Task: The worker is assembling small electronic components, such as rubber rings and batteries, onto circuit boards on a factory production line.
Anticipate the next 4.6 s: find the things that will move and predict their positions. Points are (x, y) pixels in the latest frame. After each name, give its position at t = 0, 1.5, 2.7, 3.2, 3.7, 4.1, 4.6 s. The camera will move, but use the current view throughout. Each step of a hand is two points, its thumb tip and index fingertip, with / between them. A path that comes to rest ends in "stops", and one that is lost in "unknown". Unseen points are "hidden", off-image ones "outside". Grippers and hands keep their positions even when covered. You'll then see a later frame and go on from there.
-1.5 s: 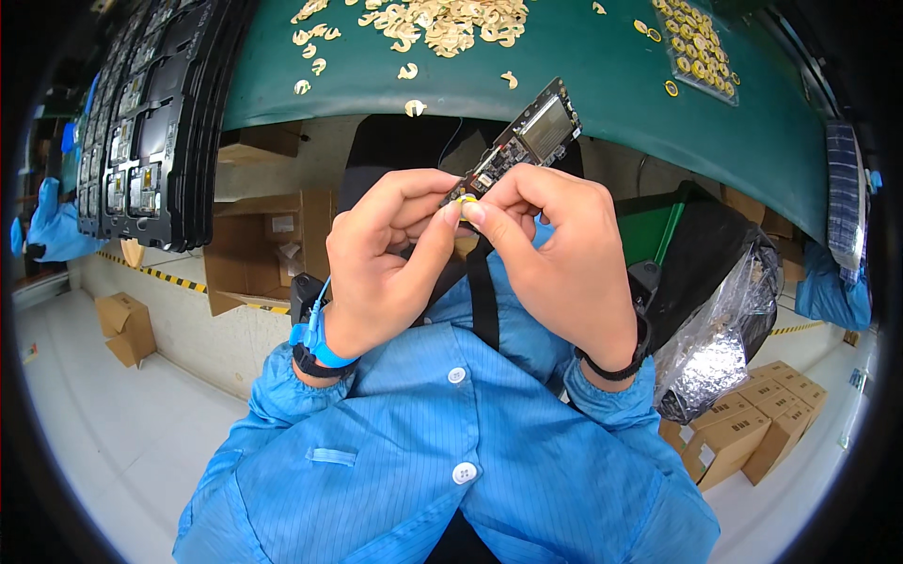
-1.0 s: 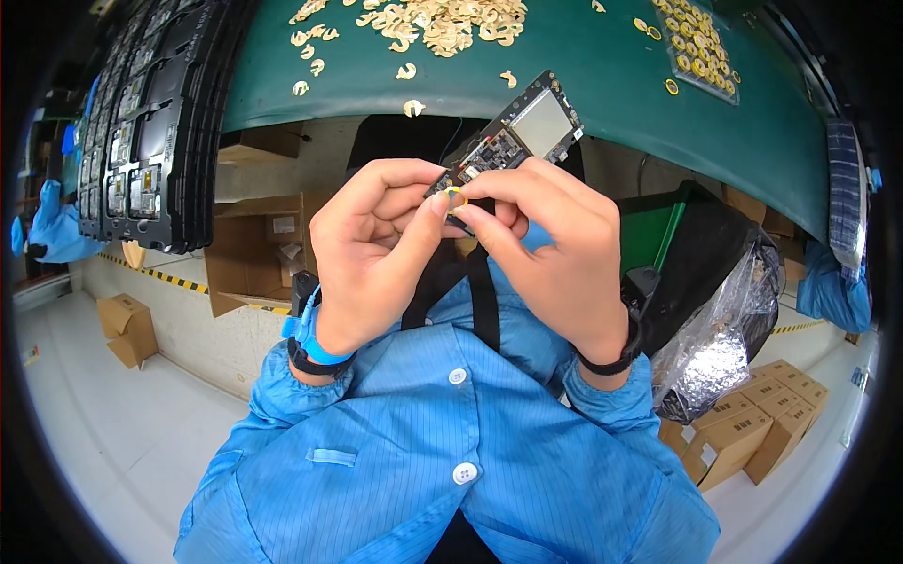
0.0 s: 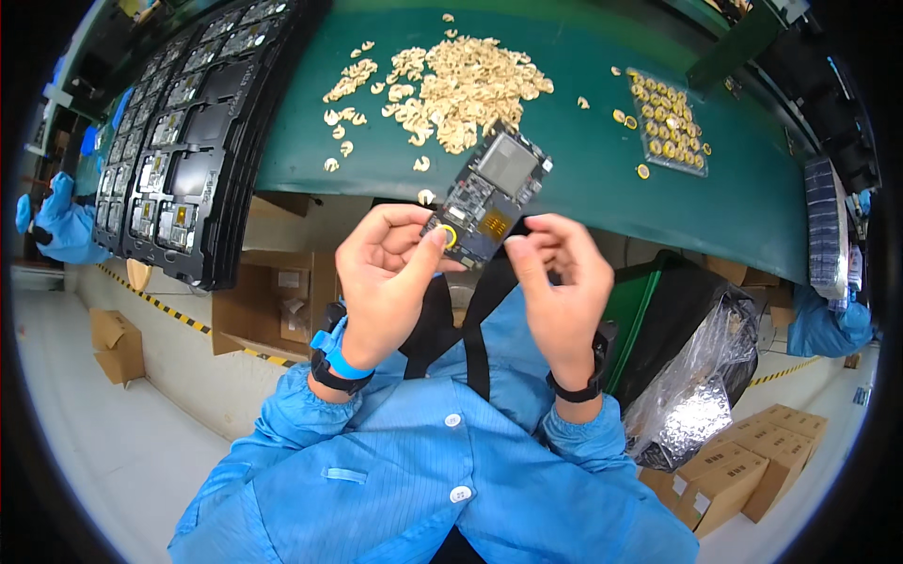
black circuit board: (487, 196) (649, 31) stops
yellow-rimmed coin battery: (444, 237) (613, 25) stops
left hand: (439, 231)/(434, 216) (477, 229)/(485, 206) (478, 270)/(500, 167) (486, 278)/(499, 187) (485, 292)/(494, 241) (472, 280)/(490, 280) (469, 275)/(464, 281)
right hand: (516, 240)/(526, 230) (377, 182)/(369, 162) (529, 112)/(517, 86) (528, 105)/(518, 84) (540, 109)/(528, 89) (573, 123)/(561, 108) (556, 137)/(547, 123)

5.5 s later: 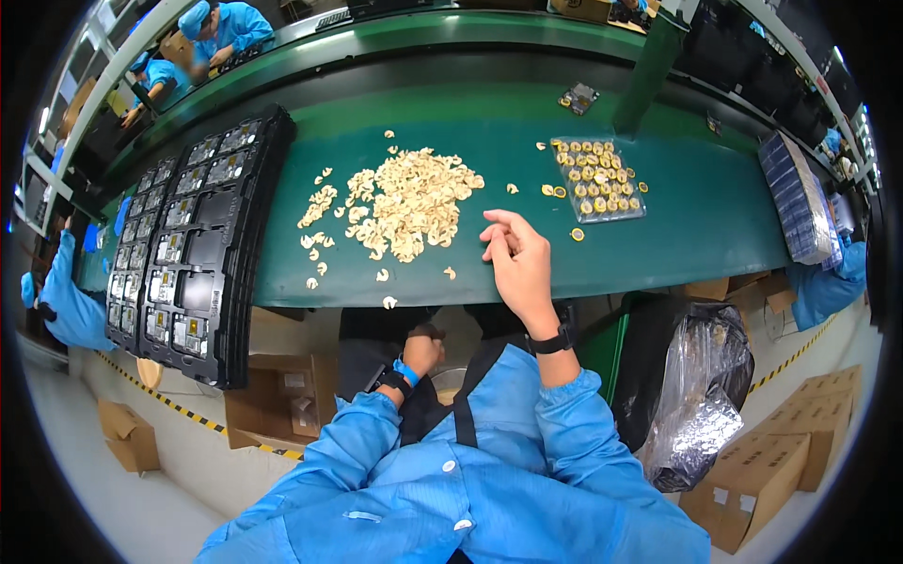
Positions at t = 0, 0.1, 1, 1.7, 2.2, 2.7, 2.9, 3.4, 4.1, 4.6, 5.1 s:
yellow-rimmed coin battery: (577, 234) (577, 234) (577, 234) (577, 234) (577, 234) (577, 234) (577, 234) (577, 234) (578, 231) (579, 229) (494, 291)
left hand: (438, 337)/(442, 339) (435, 334)/(441, 337) (439, 333)/(445, 326) (446, 343)/(444, 339) (445, 358)/(457, 341) (449, 355)/(458, 354) (455, 354)/(457, 338) (512, 487)/(502, 461) (382, 347)/(385, 338) (363, 337)/(364, 329) (442, 325)/(445, 308)
right hand: (495, 230)/(487, 218) (495, 231)/(487, 219) (497, 225)/(487, 216) (495, 224)/(486, 217) (497, 224)/(487, 215) (501, 227)/(489, 218) (498, 225)/(486, 216) (501, 229)/(489, 220) (548, 219)/(540, 206) (580, 234)/(587, 229) (508, 281)/(496, 290)

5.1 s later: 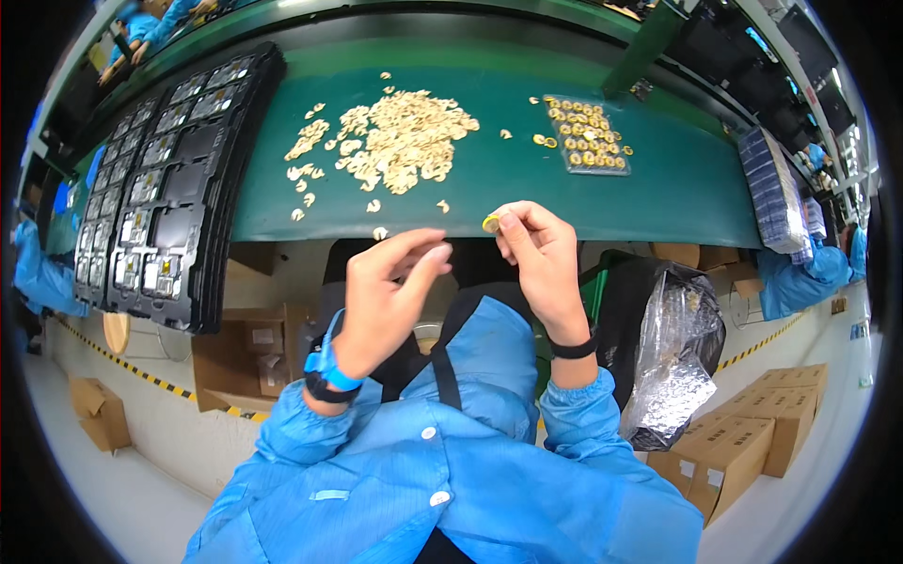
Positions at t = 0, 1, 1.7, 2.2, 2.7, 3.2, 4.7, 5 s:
yellow-rimmed coin battery: (492, 221) (450, 255) (431, 252) (430, 256) (405, 247) (408, 241) (423, 258) (423, 259)
left hand: (438, 254)/(441, 238) (436, 259)/(443, 250) (426, 257)/(425, 241) (422, 260)/(431, 254) (391, 245)/(408, 248) (392, 242)/(407, 236) (414, 264)/(418, 260) (413, 266)/(418, 264)
right hand: (506, 214)/(492, 224) (462, 252)/(457, 242) (444, 262)/(441, 253) (439, 273)/(442, 265) (456, 247)/(455, 244) (438, 246)/(436, 231) (433, 264)/(437, 256) (433, 268)/(434, 259)

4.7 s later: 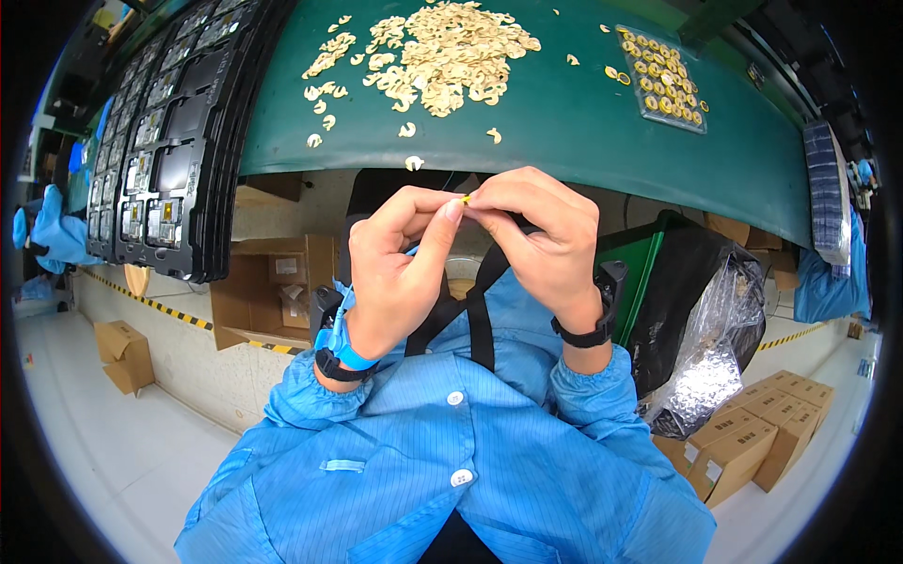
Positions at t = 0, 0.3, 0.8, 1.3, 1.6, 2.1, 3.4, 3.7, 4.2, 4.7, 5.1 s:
yellow-rimmed coin battery: (466, 200) (465, 202) (459, 193) (457, 194) (455, 194) (456, 197) (455, 199) (457, 210) (461, 220) (461, 209) (455, 206)
left hand: (454, 207)/(459, 202) (453, 210)/(459, 207) (448, 206)/(454, 190) (450, 208)/(452, 182) (449, 209)/(450, 184) (452, 212)/(453, 181) (445, 210)/(450, 199) (445, 210)/(456, 209) (447, 213)/(467, 216) (442, 207)/(462, 197) (445, 218)/(453, 195)
right hand: (477, 209)/(484, 201) (478, 214)/(480, 205) (466, 207)/(476, 192) (469, 205)/(467, 194) (468, 204)/(465, 196) (467, 206)/(467, 202) (465, 212)/(464, 208) (471, 205)/(465, 190) (471, 209)/(466, 202) (477, 205)/(466, 187) (468, 217)/(461, 187)

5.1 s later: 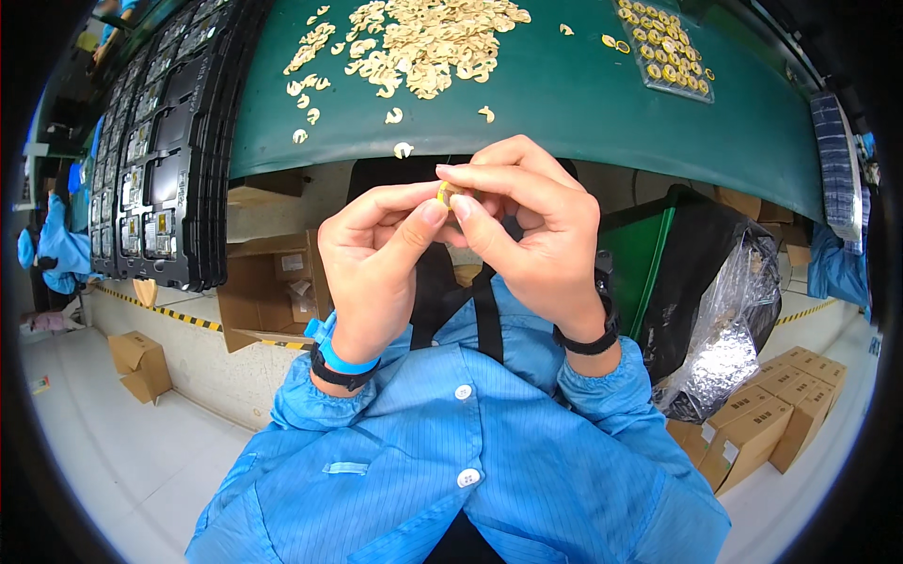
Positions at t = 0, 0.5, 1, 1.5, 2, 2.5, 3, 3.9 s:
yellow-rimmed coin battery: (444, 193) (441, 206) (435, 207) (436, 209) (431, 205) (441, 195) (422, 196) (408, 182)
left hand: (434, 207)/(443, 182) (433, 222)/(432, 194) (426, 222)/(430, 198) (428, 224)/(429, 202) (421, 222)/(423, 199) (418, 206)/(425, 186) (412, 210)/(413, 189) (393, 182)/(401, 170)
right hand: (459, 204)/(448, 172) (462, 212)/(438, 183) (450, 217)/(436, 183) (458, 213)/(434, 184) (455, 214)/(435, 181) (453, 217)/(454, 175) (444, 215)/(439, 181) (472, 128)/(478, 114)

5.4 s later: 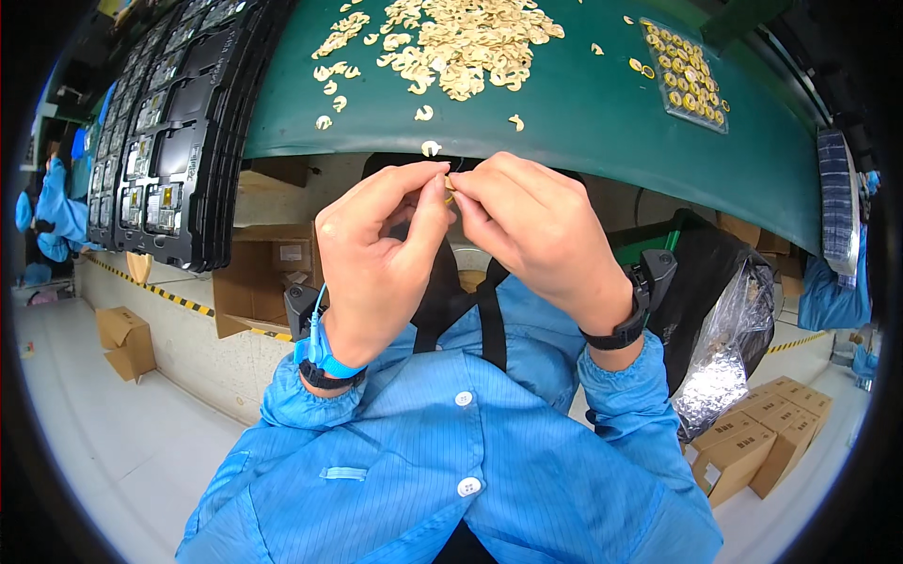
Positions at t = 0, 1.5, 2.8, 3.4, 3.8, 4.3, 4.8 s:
yellow-rimmed coin battery: (450, 190) (438, 196) (433, 188) (433, 192) (415, 169) (442, 185) (429, 170)
left hand: (438, 187)/(442, 169) (430, 184)/(440, 176) (424, 172)/(434, 165) (420, 187)/(430, 171) (399, 162)/(412, 142) (421, 172)/(456, 170) (420, 179)/(433, 174)
right hand: (464, 215)/(470, 192) (487, 170)/(502, 162) (459, 196)/(465, 185) (471, 167)/(482, 155) (512, 53)/(516, 39) (458, 180)/(451, 170) (443, 184)/(448, 174)

